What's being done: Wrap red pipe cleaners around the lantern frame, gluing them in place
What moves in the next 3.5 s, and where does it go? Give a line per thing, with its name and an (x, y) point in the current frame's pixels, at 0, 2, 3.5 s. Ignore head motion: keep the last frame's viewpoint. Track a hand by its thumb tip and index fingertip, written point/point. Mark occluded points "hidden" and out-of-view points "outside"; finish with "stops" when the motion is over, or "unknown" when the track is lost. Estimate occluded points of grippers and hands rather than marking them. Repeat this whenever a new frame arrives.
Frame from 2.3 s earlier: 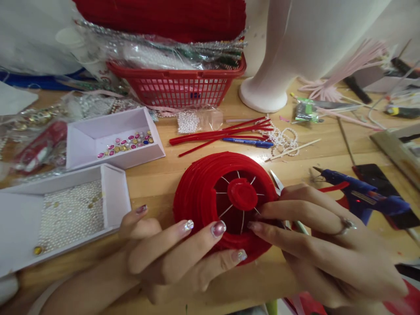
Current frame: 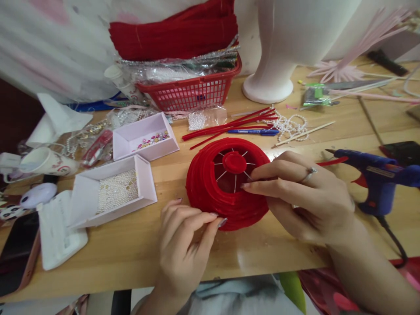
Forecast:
long red pipe cleaner: (328, 163) (328, 158) (315, 149)

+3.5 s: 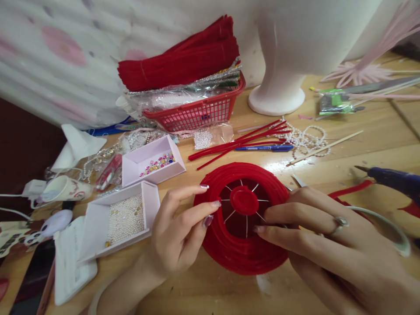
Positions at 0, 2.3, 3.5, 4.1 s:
red pipe-cleaner lantern frame: (243, 217) (239, 222) (247, 227) (257, 237)
long red pipe cleaner: (345, 191) (342, 191) (356, 195) (360, 198)
left hand: (197, 212)/(215, 205) (184, 279)/(208, 274) (243, 222)/(242, 223) (241, 234)/(238, 251)

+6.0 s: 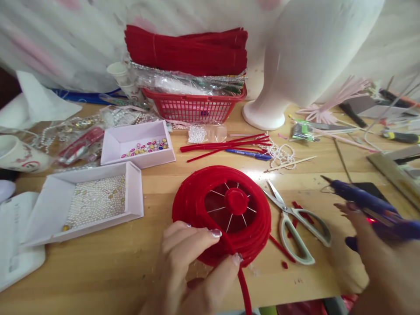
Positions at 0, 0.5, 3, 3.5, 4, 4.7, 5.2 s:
red pipe-cleaner lantern frame: (221, 214) (218, 215) (216, 214) (213, 219) (209, 218) (210, 214) (213, 213)
blue hot glue gun: (347, 227) (350, 283) hidden (347, 199) stops
long red pipe cleaner: (244, 289) (244, 289) (244, 289) (258, 272) (258, 242) (352, 199) (343, 195)
left hand: (212, 252)/(233, 255) (210, 249)/(233, 254) (207, 254)/(231, 253) (210, 258)/(228, 251) (210, 244)/(217, 222) (208, 243)/(214, 233) (200, 244)/(209, 234)

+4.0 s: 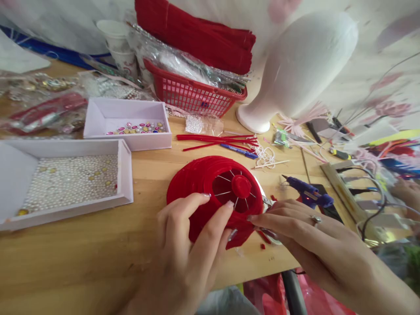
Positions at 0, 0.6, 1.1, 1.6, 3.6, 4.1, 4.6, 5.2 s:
red pipe-cleaner lantern frame: (215, 201) (216, 198) (219, 197) (223, 197) (221, 199) (226, 198) (235, 200) (241, 204)
long red pipe cleaner: (253, 224) (332, 184) (326, 180) (320, 184) hidden (293, 161) (296, 162) (299, 165)
left hand: (216, 225)/(227, 204) (211, 226)/(222, 214) (203, 226)/(218, 216) (201, 225)/(216, 214) (202, 233)/(225, 217) (204, 235)/(222, 209) (216, 184)/(219, 182) (233, 163)/(228, 186)
right hand: (284, 229)/(252, 222) (288, 204)/(256, 209) (280, 206)/(253, 207) (281, 203)/(254, 209) unknown

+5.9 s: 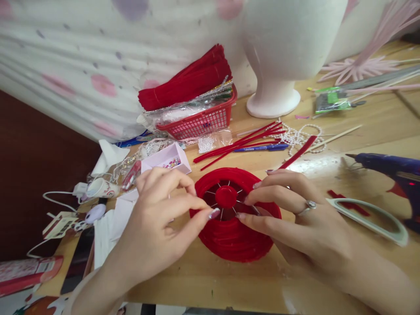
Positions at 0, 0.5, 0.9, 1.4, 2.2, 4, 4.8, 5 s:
red pipe-cleaner lantern frame: (235, 214) (235, 213) (233, 212) (232, 212) (233, 215) (230, 210) (226, 210) (225, 211)
long red pipe cleaner: (297, 154) (296, 155) (292, 156) (293, 156) (292, 157) (296, 155) (284, 162) (306, 163)
left hand: (203, 198)/(208, 208) (205, 195)/(206, 213) (181, 207)/(186, 215) unknown
right hand: (264, 215)/(240, 217) (267, 212)/(241, 217) (267, 212)/(239, 216) (268, 211)/(240, 217) (267, 214)/(239, 217) (269, 210)/(244, 217) (264, 206)/(244, 208) (241, 227)/(243, 192)

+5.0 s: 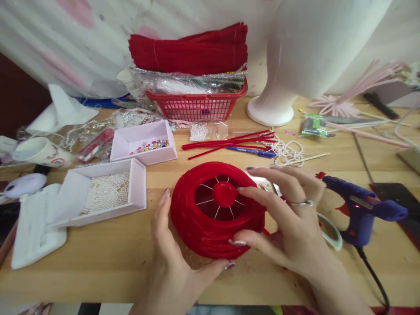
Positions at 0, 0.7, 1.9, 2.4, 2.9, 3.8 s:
red pipe-cleaner lantern frame: (217, 209) (210, 201) (199, 197) (196, 198) (197, 198) (195, 196)
blue hot glue gun: (361, 205) (361, 205) (358, 205) (323, 211) (210, 230) (187, 215)
long red pipe cleaner: (318, 177) (220, 265) stops
left hand: (222, 245)/(166, 198) (194, 229)/(218, 210) (194, 232)/(198, 220) (191, 233)/(199, 218) (190, 235)/(197, 216) (185, 234)/(197, 219)
right hand: (235, 229)/(242, 192) (227, 220)/(239, 195) (364, 217)/(378, 223) unknown

